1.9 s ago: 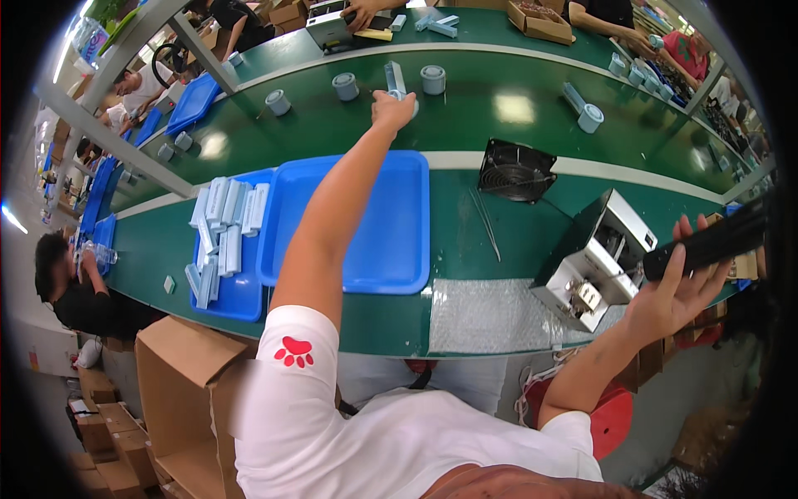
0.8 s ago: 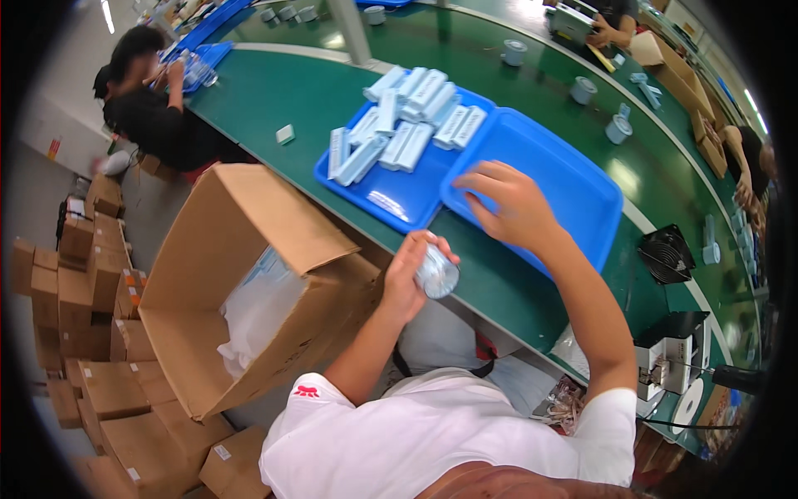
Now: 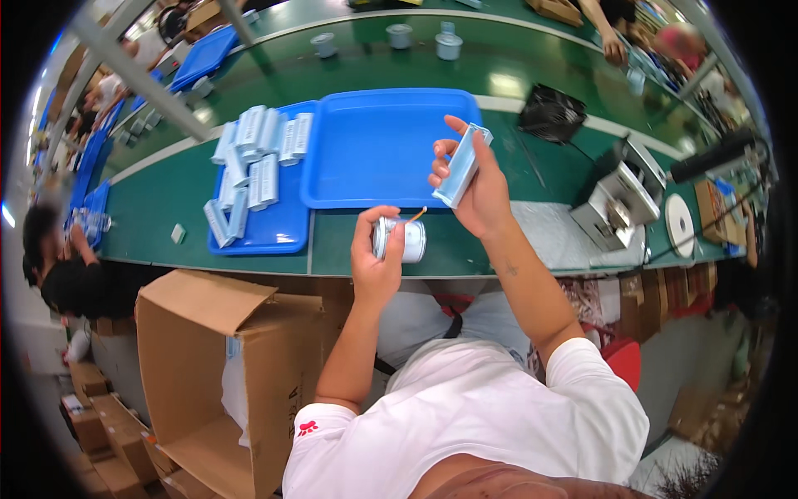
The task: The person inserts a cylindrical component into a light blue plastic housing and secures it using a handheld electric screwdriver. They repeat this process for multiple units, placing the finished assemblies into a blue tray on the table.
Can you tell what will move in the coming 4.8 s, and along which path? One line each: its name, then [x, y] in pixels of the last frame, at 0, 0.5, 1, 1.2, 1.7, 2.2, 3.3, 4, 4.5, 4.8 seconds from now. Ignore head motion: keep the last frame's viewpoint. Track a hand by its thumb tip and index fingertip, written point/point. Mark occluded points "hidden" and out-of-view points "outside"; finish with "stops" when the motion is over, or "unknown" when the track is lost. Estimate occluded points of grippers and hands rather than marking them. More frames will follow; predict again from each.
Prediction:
black electric screwdriver: [713, 156] [713, 156] [713, 156] [713, 156] [713, 156] [713, 156] [713, 156] [708, 188] [682, 184] [664, 170]
light blue cylindrical fan head: [400, 240] [492, 235] [507, 232] [510, 229] [520, 233] [523, 240] [523, 243] [517, 233] [522, 238] [524, 239]
light blue rectangular handle housing: [463, 165] [529, 194] [548, 199] [565, 202] [566, 224] [553, 228] [552, 226] [543, 214] [551, 220] [554, 223]
left hand: [396, 226]/[394, 213] [496, 224]/[489, 207] [514, 221]/[508, 206] [524, 225]/[516, 208] [542, 258]/[531, 212] [536, 256]/[533, 216] [538, 244]/[534, 219] [539, 235]/[532, 218] [545, 236]/[541, 219] [548, 238]/[542, 222]
right hand: [467, 136]/[446, 125] [563, 171]/[534, 164] [577, 180]/[552, 171] [590, 189]/[570, 171] [552, 235]/[565, 201] [544, 241]/[554, 212] [559, 237]/[574, 205] [749, 154]/[749, 146] [730, 163]/[711, 146] [745, 172]/[695, 135]

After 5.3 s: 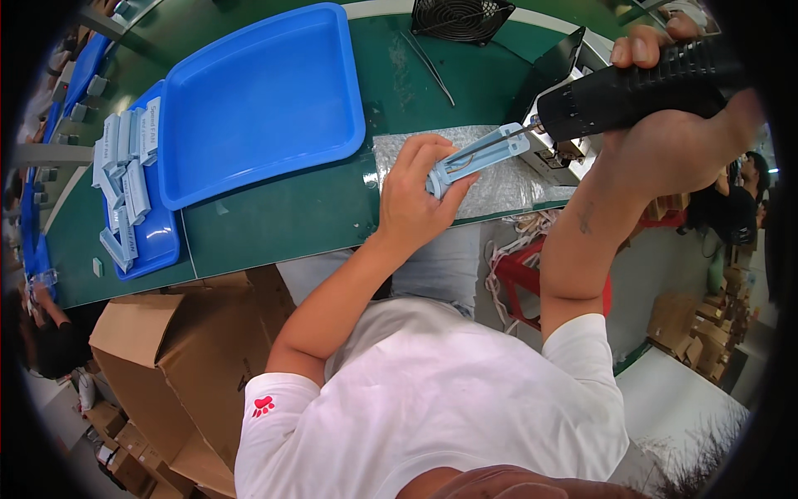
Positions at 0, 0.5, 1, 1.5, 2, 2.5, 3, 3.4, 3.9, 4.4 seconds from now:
black electric screwdriver: [633, 92] [652, 117] [703, 134] [685, 128] [681, 146] [656, 113] [652, 137] [706, 184] [681, 120] [678, 139]
light blue rectangular handle housing: [480, 155] [488, 171] [473, 152] [468, 154] [479, 159] [487, 164] [485, 170] [474, 158] [472, 159] [481, 162]

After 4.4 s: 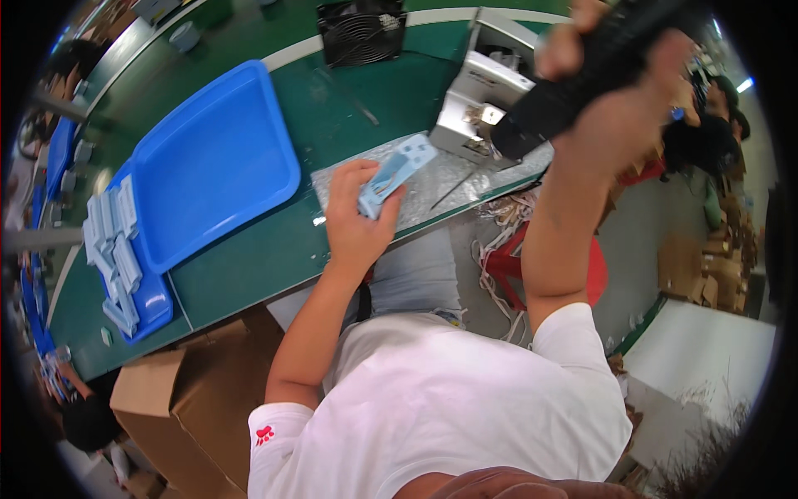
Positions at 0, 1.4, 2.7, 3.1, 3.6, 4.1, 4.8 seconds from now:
black electric screwdriver: [580, 75] [520, 97] [619, 34] [622, 37] [614, 35] [623, 10] [623, 10]
light blue cylindrical fan head: [370, 205] [373, 210] [145, 99] stops
light blue rectangular handle housing: [399, 171] [409, 175] [154, 72] stops
light blue cylindrical fan head: [185, 36] hidden [200, 29] [197, 54] [196, 110] [143, 304] [146, 378]
light blue cylindrical fan head: outside outside outside outside [222, 99] [222, 126] [222, 126]
left hand: [398, 188]/[380, 173] [410, 192]/[388, 177] [216, 31]/[199, 19] outside [238, 129]/[220, 93] [238, 236]/[158, 218] [204, 318]/[199, 299]
right hand: [698, 44]/outside [686, 91]/outside [575, 70]/[610, 61] [584, 93]/[613, 71] [578, 80]/[605, 58] [247, 184]/[235, 165] [120, 226]/[103, 228]

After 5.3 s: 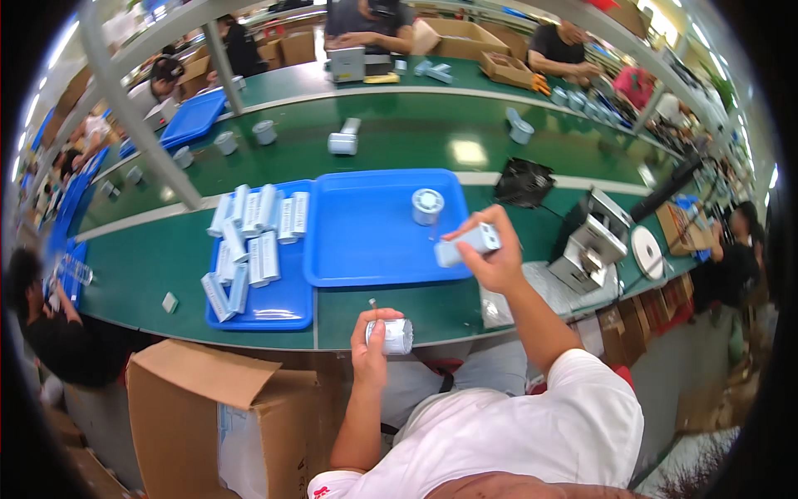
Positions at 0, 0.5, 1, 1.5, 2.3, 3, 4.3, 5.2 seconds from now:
black electric screwdriver: [666, 190] [666, 190] [666, 190] [666, 190] [666, 190] [666, 190] [622, 213] [617, 219]
light blue cylindrical fan head: [389, 336] [492, 309] [503, 320] [507, 310] [497, 311] [507, 289] stops
light blue rectangular handle housing: [468, 245] [553, 288] [535, 284] [541, 288] [516, 299] [527, 276] [531, 277] [538, 276]
left hand: [384, 323]/[391, 314] [498, 302]/[498, 292] [515, 313]/[511, 305] [522, 325]/[513, 293] [511, 317]/[506, 294] [519, 291]/[514, 274] [523, 294]/[518, 277] [528, 294]/[522, 276]
right hand: [458, 245]/[467, 225] [548, 293]/[551, 276] [547, 281]/[532, 273] [529, 304]/[541, 275] [510, 312]/[518, 284] [606, 247]/[634, 234] [670, 216]/[620, 184] [670, 222]/[621, 186]

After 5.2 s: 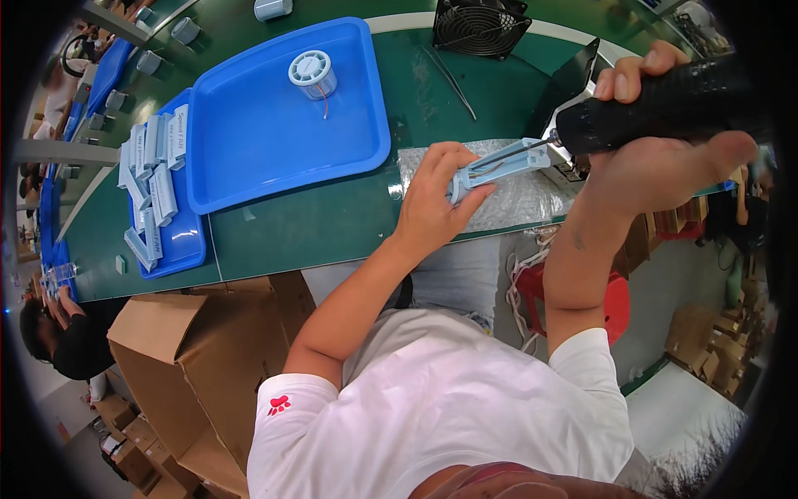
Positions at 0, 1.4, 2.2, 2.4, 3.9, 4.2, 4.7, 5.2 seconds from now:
black electric screwdriver: [651, 110] [693, 162] [640, 118] [635, 116] [645, 136] [668, 132] [639, 121] [670, 167]
light blue cylindrical fan head: [458, 190] [424, 175] [464, 193] [463, 193] [451, 190] [474, 192] [472, 192] [481, 185]
light blue rectangular handle housing: [503, 165] [455, 144] [513, 166] [511, 165] [495, 164] [523, 168] [522, 167] [529, 177]
left hand: [487, 191]/[475, 164] [467, 180]/[457, 159] [491, 191]/[480, 165] [491, 191]/[479, 165] [488, 190]/[476, 166] [496, 193]/[484, 168] [495, 193]/[481, 166] [499, 198]/[490, 168]

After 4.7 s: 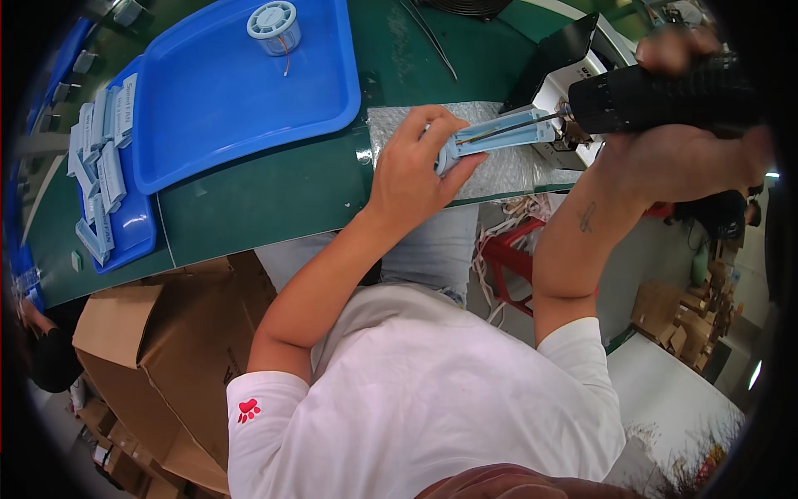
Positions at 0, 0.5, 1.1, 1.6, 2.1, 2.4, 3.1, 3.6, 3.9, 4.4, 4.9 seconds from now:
black electric screwdriver: [658, 97] [696, 152] [721, 74] [735, 92] hidden hidden hidden hidden hidden hidden hidden
light blue cylindrical fan head: [446, 157] [455, 150] outside outside outside outside outside outside outside hidden hidden
light blue cylindrical fan head: [274, 27] [274, 27] [274, 27] [258, 40] [293, 307] [248, 305] [385, 195] [415, 192] [408, 185] [413, 159] [414, 176]
light blue rectangular handle housing: [503, 132] [510, 143] outside outside outside outside outside hidden hidden hidden hidden
light blue rectangular handle housing: hidden hidden hidden [91, 236] [101, 237] [91, 277] [501, 165] [526, 165] [519, 156] [511, 151] [474, 191]
left hand: [476, 158]/[462, 129] [480, 164]/[471, 131] outside [278, 70]/[272, 11] [306, 313]/[310, 281] [247, 281]/[263, 275] [395, 170]/[386, 168] [429, 174]/[419, 169] [409, 159]/[420, 161] [444, 171]/[442, 156] [455, 204]/[436, 146]

